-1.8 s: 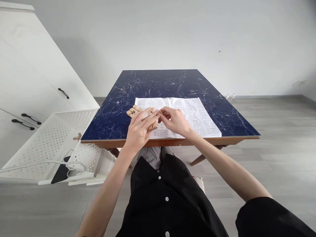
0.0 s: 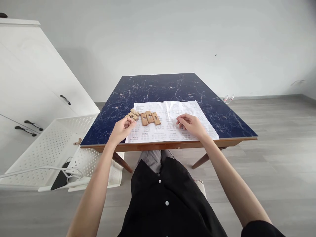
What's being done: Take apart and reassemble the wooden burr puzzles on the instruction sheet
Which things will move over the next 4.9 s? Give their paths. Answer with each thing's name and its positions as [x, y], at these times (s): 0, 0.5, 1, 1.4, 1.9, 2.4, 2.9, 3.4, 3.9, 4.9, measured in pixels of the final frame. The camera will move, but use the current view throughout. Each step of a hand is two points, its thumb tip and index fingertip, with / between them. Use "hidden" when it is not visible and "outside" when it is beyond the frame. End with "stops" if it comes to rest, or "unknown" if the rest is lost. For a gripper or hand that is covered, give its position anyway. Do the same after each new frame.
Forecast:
notched square wooden bar: [133, 116] [133, 116] [133, 116] [133, 116] [133, 116] [133, 116] [133, 115] [134, 115] [139, 116] [134, 117]
notched square wooden bar: [129, 118] [129, 118] [129, 118] [129, 118] [129, 118] [129, 118] [133, 119] [133, 118] [137, 119] [132, 120]
left hand: [137, 123]/[133, 126] [136, 127]/[130, 127] [135, 126]/[130, 127] [135, 126]/[129, 127] [135, 125]/[129, 127] [135, 125]/[130, 127] [140, 119]/[132, 108] [140, 117]/[134, 110] [147, 117]/[139, 107] [139, 119]/[131, 114]
right hand: [178, 118]/[177, 121] [178, 119]/[177, 122] [178, 119]/[177, 122] [178, 118]/[177, 122] [178, 119]/[177, 121] [178, 118]/[177, 121] [179, 118]/[178, 121] [179, 118]/[178, 121] [177, 118]/[176, 121] [141, 121]/[142, 114]

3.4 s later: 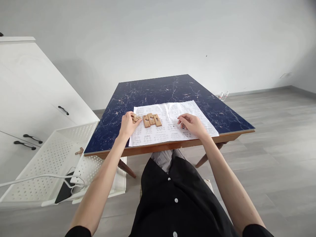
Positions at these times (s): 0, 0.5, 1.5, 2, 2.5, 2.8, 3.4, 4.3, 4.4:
notched square wooden bar: [135, 116] [142, 115] [138, 118] [147, 118] [168, 119] [176, 118] [183, 115] stops
notched square wooden bar: [135, 119] [141, 119] [136, 120] [145, 122] [164, 120] [182, 124] [172, 131] [167, 124] [168, 124]
notched square wooden bar: [134, 122] [139, 123] [134, 124] [140, 124] [137, 131] [137, 132] [161, 122] stops
left hand: [141, 120]/[135, 114] [148, 120]/[140, 111] [141, 122]/[132, 118] [151, 126]/[141, 116] [168, 129]/[162, 113] [146, 131]/[138, 121] [166, 129]/[156, 114] stops
right hand: [179, 117]/[178, 120] [177, 117]/[176, 121] [143, 124]/[143, 117] [153, 121]/[151, 119] [168, 123]/[165, 123] [177, 121]/[175, 120] [182, 117]/[179, 117] [181, 117]/[179, 119] [180, 117]/[178, 120]

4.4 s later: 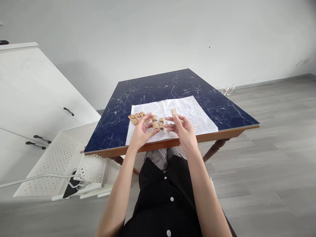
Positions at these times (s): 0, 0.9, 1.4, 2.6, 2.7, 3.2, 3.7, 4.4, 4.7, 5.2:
notched square wooden bar: [174, 114] [164, 121] [166, 117] [157, 119] [158, 119] [154, 121] [153, 119] [159, 119] [161, 120] [162, 120]
notched square wooden bar: [161, 123] [161, 126] [161, 124] [158, 126] [160, 127] [149, 125] [156, 115] [160, 114] [162, 115] [163, 116]
notched square wooden bar: [155, 122] [155, 122] [155, 123] [150, 125] [152, 126] [147, 121] [153, 123] [159, 126] hidden hidden
left hand: [160, 130]/[152, 114] [160, 130]/[153, 115] [161, 133]/[154, 115] [149, 120]/[155, 122] [149, 120]/[155, 122] [153, 124]/[155, 122] [159, 124]/[163, 115] [152, 114]/[165, 119] [165, 118]/[169, 118] [164, 121]/[171, 118]
right hand: [174, 115]/[173, 118] [165, 123]/[163, 121] [172, 117]/[169, 118] [164, 117]/[161, 119] [166, 117]/[162, 119] [160, 119]/[160, 123] [160, 120]/[160, 122] [167, 120]/[165, 125] [170, 120]/[167, 125] [171, 120]/[170, 130]

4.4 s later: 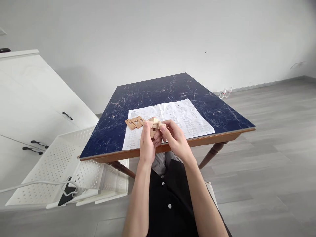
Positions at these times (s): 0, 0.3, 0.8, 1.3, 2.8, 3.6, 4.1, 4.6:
notched square wooden bar: [154, 124] [156, 126] [157, 126] [156, 126] [140, 124] [143, 120] [153, 118] [153, 116]
notched square wooden bar: [155, 120] [156, 120] [158, 122] [162, 132] [159, 128] [158, 126] stops
notched square wooden bar: [153, 132] hidden hidden hidden [142, 132] [143, 126] [150, 124] [151, 123]
left hand: [146, 120]/[160, 124] [159, 123]/[165, 123] [158, 127]/[166, 123] [155, 126]/[168, 137] [141, 124]/[145, 124] [144, 126]/[145, 122] [150, 126]/[148, 122] [153, 127]/[150, 122]
right hand: [161, 125]/[160, 131] [164, 125]/[162, 130] [165, 126]/[164, 136] [165, 127]/[170, 138] [159, 132]/[159, 125] [161, 130]/[158, 127] [157, 132]/[159, 130] [158, 129]/[161, 130]

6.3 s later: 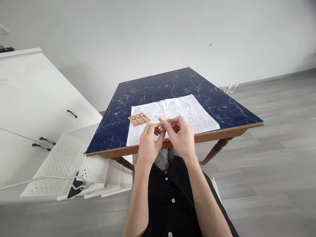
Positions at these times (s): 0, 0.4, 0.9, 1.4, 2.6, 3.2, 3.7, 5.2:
flat wooden piece with closed slot: [145, 117] [145, 117] [145, 117] [145, 117] [145, 117] [145, 117] [145, 117] [146, 103]
flat notched wooden piece marked 1: [140, 119] [140, 119] [140, 119] [140, 119] [140, 119] [140, 119] [140, 119] [144, 111]
flat notched wooden piece marked 3: [134, 120] [134, 120] [134, 120] [134, 120] [134, 120] [134, 120] [134, 120] [139, 110]
notched square wooden bar: [163, 120] [163, 121] [159, 117] [159, 118] [160, 119] [167, 114] hidden [190, 96]
notched square wooden bar: [166, 123] [167, 126] [164, 121] [157, 121] [157, 122] [167, 118] hidden [192, 98]
notched square wooden bar: [157, 125] [157, 127] [156, 124] [154, 125] [155, 126] [163, 120] hidden [189, 100]
left hand: [165, 130]/[165, 126] [163, 127]/[161, 127] [161, 126]/[156, 123] [159, 126]/[154, 126] [156, 131]/[151, 129] [159, 128]/[154, 125] [139, 125]/[129, 115] [147, 119]/[143, 107]
right hand: [163, 122]/[169, 126] [168, 120]/[169, 125] [164, 124]/[170, 125] [163, 123]/[166, 131] [162, 120]/[165, 133] [171, 114]/[172, 128] unknown

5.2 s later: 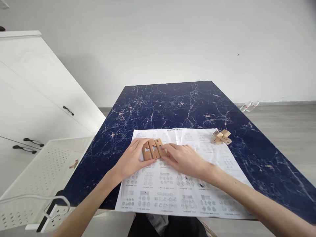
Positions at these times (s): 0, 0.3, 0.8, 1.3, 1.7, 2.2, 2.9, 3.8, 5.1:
flat wooden piece with closed slot: [160, 147] [168, 142] [173, 138] [173, 135] [174, 132] [172, 129] [169, 129] [167, 132] [159, 137]
flat notched wooden piece marked 1: [154, 149] [160, 143] stops
flat notched wooden piece marked 3: [147, 151] [153, 142] [147, 137] [147, 136] [147, 135] [156, 133] [159, 138] [159, 140] [161, 138]
left hand: [156, 160]/[153, 140] [161, 154]/[159, 132] [149, 146]/[151, 129] [149, 138]/[143, 138] [149, 137]/[142, 142] [152, 135]/[154, 143] [156, 139]/[160, 142] [157, 141]/[163, 145] [159, 142]/[165, 145]
right hand: [165, 156]/[164, 153] [170, 150]/[171, 148] [176, 143]/[176, 139] [177, 139]/[178, 142] [178, 138]/[178, 141] [175, 135]/[173, 142] [173, 143]/[166, 128] [174, 148]/[167, 129] [168, 153]/[160, 136]

